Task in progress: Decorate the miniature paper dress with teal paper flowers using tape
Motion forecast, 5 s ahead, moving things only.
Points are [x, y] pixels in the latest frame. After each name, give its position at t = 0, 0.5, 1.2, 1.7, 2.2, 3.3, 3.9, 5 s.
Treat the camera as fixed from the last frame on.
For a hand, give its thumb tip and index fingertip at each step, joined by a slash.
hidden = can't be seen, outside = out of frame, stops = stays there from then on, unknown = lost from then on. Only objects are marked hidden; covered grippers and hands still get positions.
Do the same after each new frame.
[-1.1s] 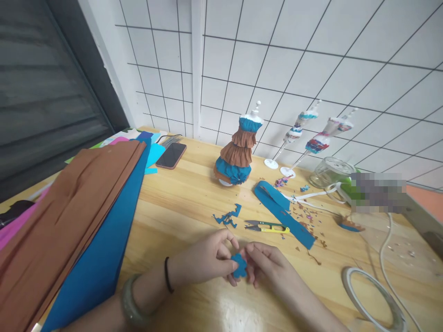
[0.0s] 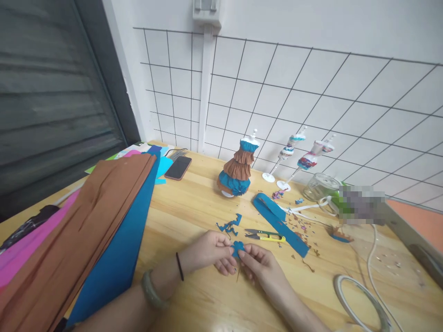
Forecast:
teal paper flower: [237, 249] [234, 252] [236, 254] [238, 256] [236, 251] [189, 209] stops
left hand: [242, 249]/[233, 255] [240, 246]/[232, 253] [241, 248]/[234, 260] [242, 250]/[234, 262] [238, 243]/[233, 256] [186, 214]/[185, 212] [176, 206]/[175, 199] [185, 209]/[187, 208]
right hand: [238, 250]/[243, 264] [238, 248]/[241, 265] [235, 248]/[239, 256] [241, 242]/[240, 257] [238, 247]/[241, 259] [244, 243]/[243, 253] stops

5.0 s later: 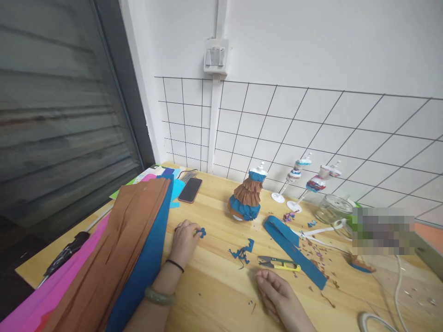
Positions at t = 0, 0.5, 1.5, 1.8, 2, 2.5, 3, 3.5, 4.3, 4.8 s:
teal paper flower: hidden hidden [273, 238] [277, 231] [282, 234] [281, 238] [277, 237] [278, 244] [281, 237] [278, 240]
left hand: [199, 233]/[201, 231] [198, 227]/[200, 231] [270, 234]/[267, 239] [278, 226]/[274, 229] [283, 226]/[280, 231] [285, 241]/[284, 245] [281, 239]/[278, 244] [278, 242]/[281, 251] [286, 232]/[287, 241] [281, 236]/[285, 244]
right hand: [256, 273]/[257, 284] [257, 274]/[258, 285] [276, 239]/[267, 231] [284, 234]/[277, 233] [288, 233]/[284, 236] [287, 238]/[282, 238] [283, 238]/[276, 235] [280, 242]/[274, 236] [286, 244]/[279, 235] [289, 251]/[279, 234]

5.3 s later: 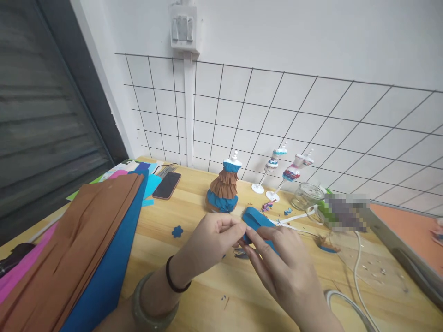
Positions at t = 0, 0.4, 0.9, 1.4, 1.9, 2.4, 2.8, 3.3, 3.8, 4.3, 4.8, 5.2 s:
teal paper flower: [246, 236] [245, 231] [251, 243] [249, 234] [249, 231] [249, 229] [250, 230] [252, 229] [254, 234] stops
left hand: [246, 226]/[248, 244] [245, 221]/[249, 240] [252, 234]/[255, 240] [249, 230]/[252, 232] [252, 225]/[251, 227] [254, 225]/[257, 228] [252, 226]/[257, 228] [257, 236]/[254, 226] [254, 232]/[253, 235] [258, 233]/[259, 237] [256, 233]/[258, 241] [254, 230]/[256, 237]
right hand: [253, 249]/[245, 230] [256, 241]/[251, 227] [255, 238]/[256, 249] [255, 237]/[254, 238] [255, 234]/[251, 225] [257, 242]/[249, 224] [257, 243]/[250, 225] [260, 233]/[258, 238] [259, 236]/[258, 235] [262, 234]/[261, 238] [260, 238]/[256, 232] [260, 243]/[251, 229]

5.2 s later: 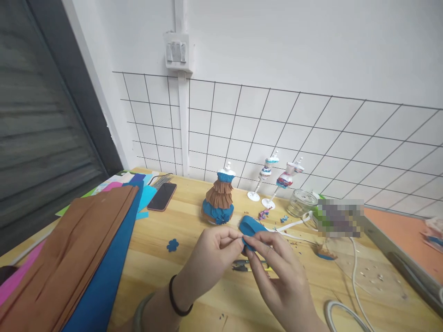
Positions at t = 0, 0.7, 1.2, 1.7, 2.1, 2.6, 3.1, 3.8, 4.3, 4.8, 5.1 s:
left hand: [248, 241]/[250, 248] [245, 242]/[247, 246] [245, 251]/[245, 254] [251, 241]/[251, 247] [249, 240]/[250, 241] [247, 242]/[251, 241] [244, 238]/[249, 239] [247, 245]/[246, 252] [247, 239]/[247, 244] [245, 236]/[248, 249] [244, 231]/[249, 247]
right hand: [255, 254]/[246, 240] [254, 248]/[251, 244] [250, 252]/[251, 260] [252, 249]/[250, 247] [253, 254]/[245, 242] [253, 255]/[241, 239] [252, 251]/[248, 237] [252, 248]/[250, 252] [252, 253]/[245, 240] [254, 243]/[249, 238] [253, 241]/[250, 233]

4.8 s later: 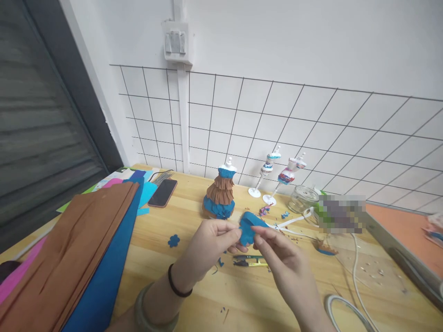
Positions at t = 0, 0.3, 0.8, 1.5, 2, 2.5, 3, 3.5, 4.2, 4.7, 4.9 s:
teal paper flower: [246, 235] [246, 235] [243, 237] [252, 290] [250, 300] stops
white tape roll: [348, 315] [348, 315] [348, 315] [348, 315] [348, 315] [348, 315] [345, 331] [324, 320] stops
left hand: [247, 232]/[250, 244] [246, 226]/[250, 242] [250, 237]/[246, 241] [247, 290]/[254, 283] [250, 282]/[250, 278] unknown
right hand: [255, 239]/[251, 233] [255, 237]/[252, 229] [256, 235]/[251, 228] [299, 252]/[292, 241] outside outside outside outside/[304, 330] outside outside outside

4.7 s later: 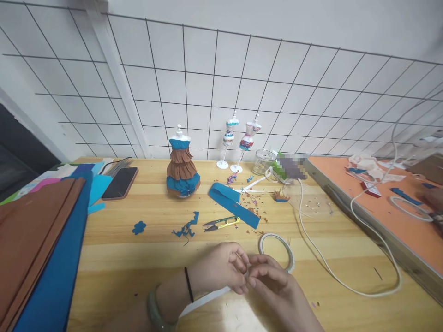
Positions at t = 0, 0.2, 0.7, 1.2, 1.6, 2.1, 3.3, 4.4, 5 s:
yellow thread snips: [222, 224] [222, 224] [222, 224] [222, 224] [218, 224] [279, 250] [262, 266] [262, 319] [260, 307]
white tape strip: [218, 294] [216, 293] [200, 298] [247, 257] [211, 297] [207, 293] [208, 295] [197, 294] [216, 283]
left hand: [251, 291]/[248, 267] [259, 288]/[252, 276] [255, 287]/[249, 282] [261, 291]/[259, 284] [253, 277]/[250, 264] [253, 264]/[246, 250] [259, 279]/[255, 263] [223, 261]/[238, 242] [235, 275]/[247, 260]
right hand: [252, 277]/[249, 286] [251, 278]/[249, 285] [255, 265]/[249, 265] [265, 231]/[259, 232] [224, 227]/[218, 226] [278, 248]/[274, 254] [263, 266]/[268, 288] [266, 312]/[263, 303] [251, 262]/[247, 246]

